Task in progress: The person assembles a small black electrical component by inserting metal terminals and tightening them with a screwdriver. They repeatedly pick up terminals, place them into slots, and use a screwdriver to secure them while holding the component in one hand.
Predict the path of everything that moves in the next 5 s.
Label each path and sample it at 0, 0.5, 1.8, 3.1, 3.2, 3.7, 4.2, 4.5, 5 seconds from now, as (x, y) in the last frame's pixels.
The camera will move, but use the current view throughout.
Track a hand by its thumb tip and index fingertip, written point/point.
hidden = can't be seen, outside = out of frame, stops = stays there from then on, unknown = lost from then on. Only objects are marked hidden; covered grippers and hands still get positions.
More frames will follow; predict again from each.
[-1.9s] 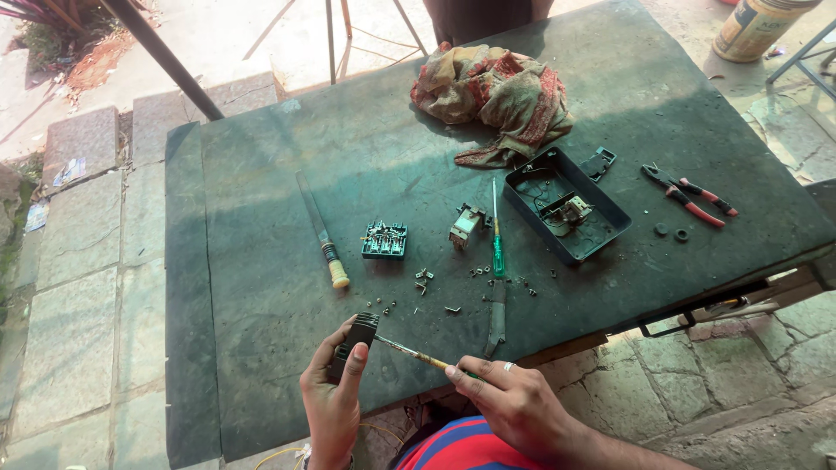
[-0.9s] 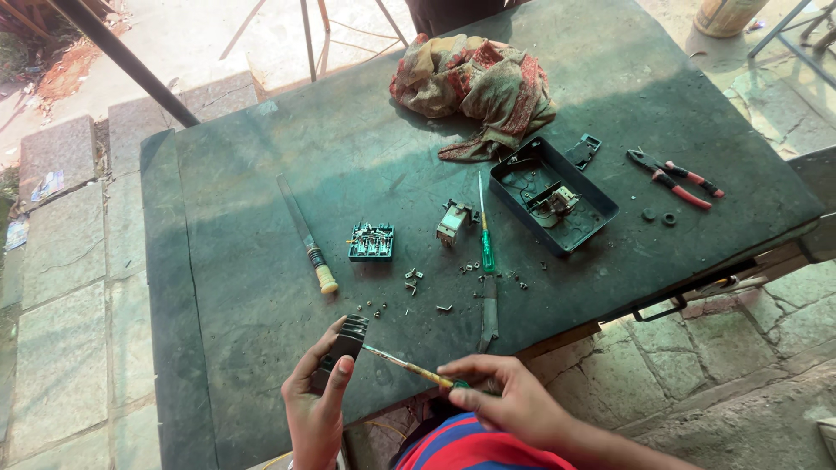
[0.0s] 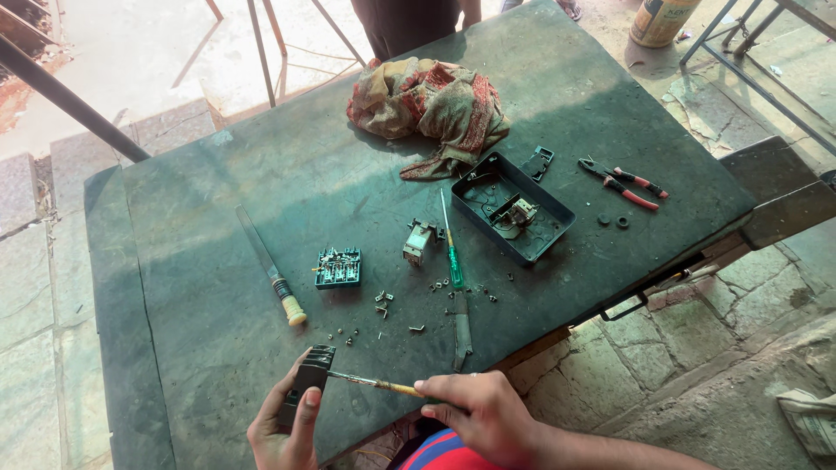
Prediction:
black plastic terminal block: (307, 384) (305, 383) (300, 380) (293, 375) (290, 371) (262, 372) (257, 363) (261, 357) (238, 397)
green screwdriver with yellow-sleeved shaft: (406, 390) (402, 392) (396, 389) (394, 384) (394, 383) (370, 385) (501, 298) (474, 290) (468, 283)
left hand: (315, 392)/(305, 368) (311, 387)/(300, 366) (307, 385)/(296, 361) (286, 392)/(284, 373) (284, 387)/(283, 370) (266, 366)/(267, 355) (263, 353)/(266, 342) (272, 330)/(280, 318) (188, 419)/(210, 388)
right hand: (430, 412)/(421, 384) (425, 417)/(411, 396) (421, 417)/(410, 393) (417, 413)/(408, 394) (416, 412)/(406, 394) (394, 412)/(383, 391) (502, 316)/(500, 306) (476, 309)/(472, 302) (455, 307)/(447, 298)

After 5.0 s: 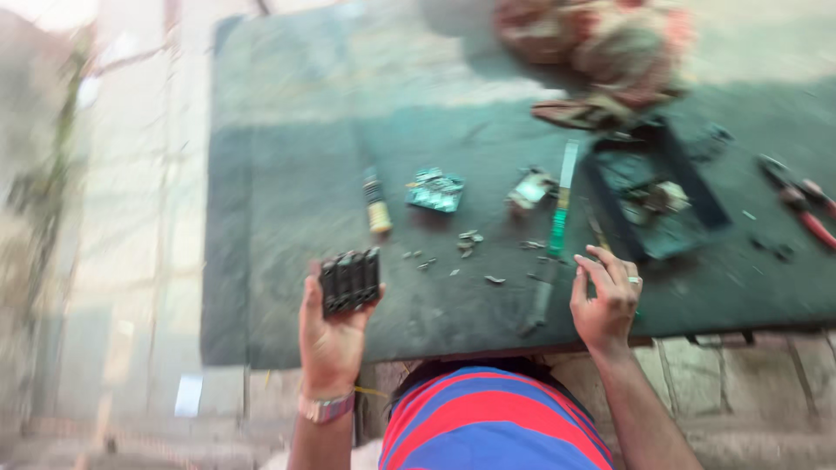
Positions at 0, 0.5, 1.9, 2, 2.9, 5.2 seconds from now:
black plastic terminal block: (350, 281) (341, 300) (449, 314) (447, 318) (443, 305) (516, 283)
green screwdriver with yellow-sleeved shaft: (605, 248) (642, 256) stops
left hand: (306, 286)/(327, 262) (300, 307)/(322, 284) (480, 355)/(450, 321) (481, 356)/(455, 322) (458, 343)/(461, 333) (525, 296)/(525, 275)
right hand: (581, 268)/(577, 257) (573, 231)/(566, 223) (505, 322)/(498, 311) (502, 332)/(491, 321) (506, 334)/(499, 322) (566, 312)/(565, 316)

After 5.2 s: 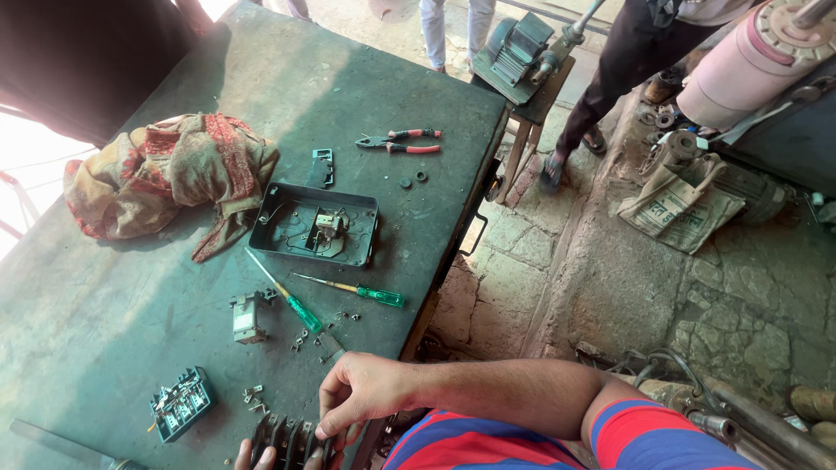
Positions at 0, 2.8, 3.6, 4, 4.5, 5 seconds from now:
black plastic terminal block: (287, 443) hidden outside outside outside outside
left hand: (308, 437)/(283, 432) (210, 433)/(205, 417) outside outside outside outside
right hand: (322, 434)/(330, 430) (305, 427)/(313, 434) (245, 466)/(239, 457) outside outside/(235, 467) (256, 459)/(251, 455)

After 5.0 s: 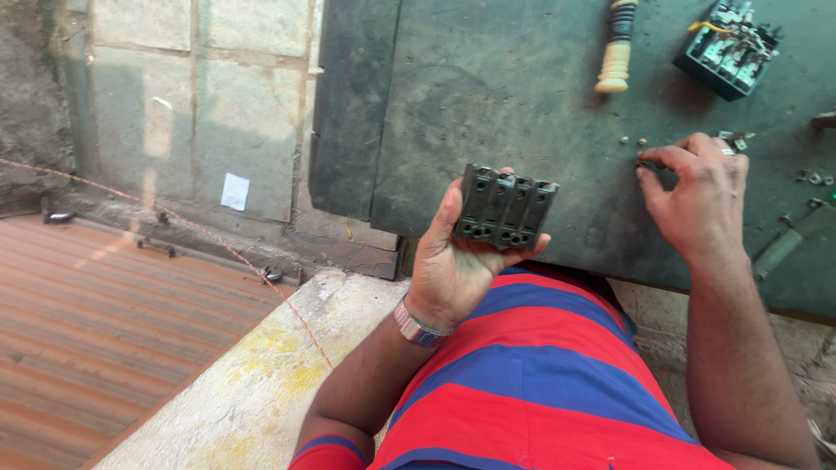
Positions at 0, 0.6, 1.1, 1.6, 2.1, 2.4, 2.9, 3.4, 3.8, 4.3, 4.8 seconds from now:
black plastic terminal block: (506, 209) (502, 219) (503, 217) (512, 218) (550, 233) (597, 261) (717, 316) (783, 342) (786, 346) (784, 353) (781, 321)
small metal terminal screw: (641, 142) (641, 141) (641, 139) (702, 162) (754, 243) (791, 284) outside outside (821, 349) hidden hidden
left hand: (447, 191)/(480, 172) (449, 202)/(482, 180) (450, 201)/(483, 180) (461, 200)/(492, 183) (502, 212)/(532, 198) (552, 238)/(578, 224) (677, 291)/(694, 276) (748, 316)/(758, 300) (771, 324)/(776, 309) (765, 335)/(765, 322) (774, 302)/(776, 288)
right hand: (641, 173)/(645, 165) (641, 148)/(645, 135) (642, 148)/(649, 138) (713, 164)/(714, 153) (762, 256)/(759, 237) (801, 299)/(801, 285) outside outside (831, 364)/outside (788, 358)/(810, 346) outside

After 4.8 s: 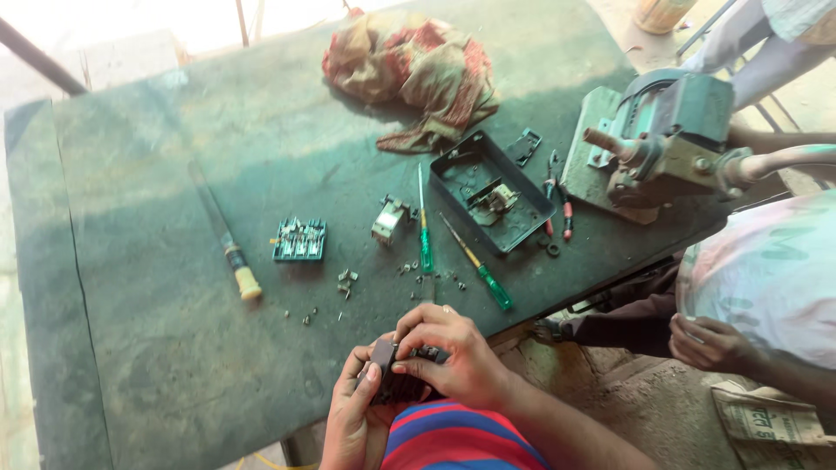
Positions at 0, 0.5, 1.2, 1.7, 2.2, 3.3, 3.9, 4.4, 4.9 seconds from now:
black plastic terminal block: (398, 371) (409, 341) (421, 348) (413, 353) (402, 355) (419, 355) (414, 363) (410, 363) (389, 377)
green screwdriver with yellow-sleeved shaft: (478, 265) (478, 265) (478, 265) (516, 283) (528, 284) (507, 356) (512, 347) (500, 356) (471, 384)
left hand: (370, 366)/(384, 352) (387, 338)/(393, 325) (383, 344)/(396, 335) (372, 358)/(385, 343) (359, 362)/(376, 341) (377, 356)/(398, 340) (373, 361)/(393, 348) (368, 362)/(388, 348) (347, 375)/(367, 363)
right hand: (393, 371)/(400, 358) (411, 337)/(425, 326) (489, 299)/(493, 284) (523, 297)/(537, 282) (507, 286)/(519, 272) (491, 360)/(530, 331) (502, 367)/(477, 354) (491, 376)/(476, 341) (465, 393)/(456, 363)

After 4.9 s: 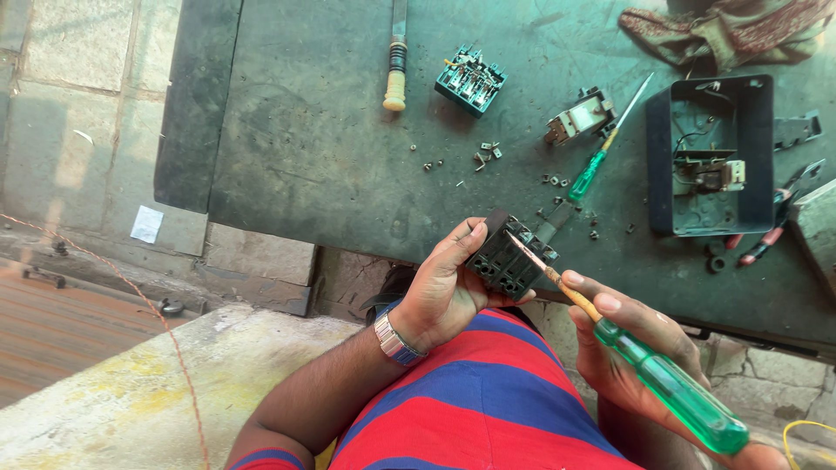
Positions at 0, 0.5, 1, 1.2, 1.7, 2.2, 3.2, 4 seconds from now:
black plastic terminal block: (511, 255) (441, 244) (391, 222) (381, 215) (370, 209) (359, 208) (430, 183) (445, 196)
green screwdriver with yellow-sleeved shaft: (598, 320) (496, 286) (396, 243) (385, 244) (350, 233) (350, 228) (528, 279) (527, 289)
left hand: (475, 224)/(497, 227) (411, 215)/(429, 222) (360, 197)/(380, 201) (350, 188)/(371, 190) (334, 177)/(361, 178) (322, 176)/(347, 181) (436, 198)/(438, 171) (459, 230)/(456, 192)
right hand: (579, 322)/(610, 294) (553, 364)/(596, 356) (439, 324)/(460, 300) (447, 305)/(448, 299) (389, 293)/(382, 278) (386, 290)/(385, 270) (540, 322)/(548, 296) (536, 326)/(537, 291)

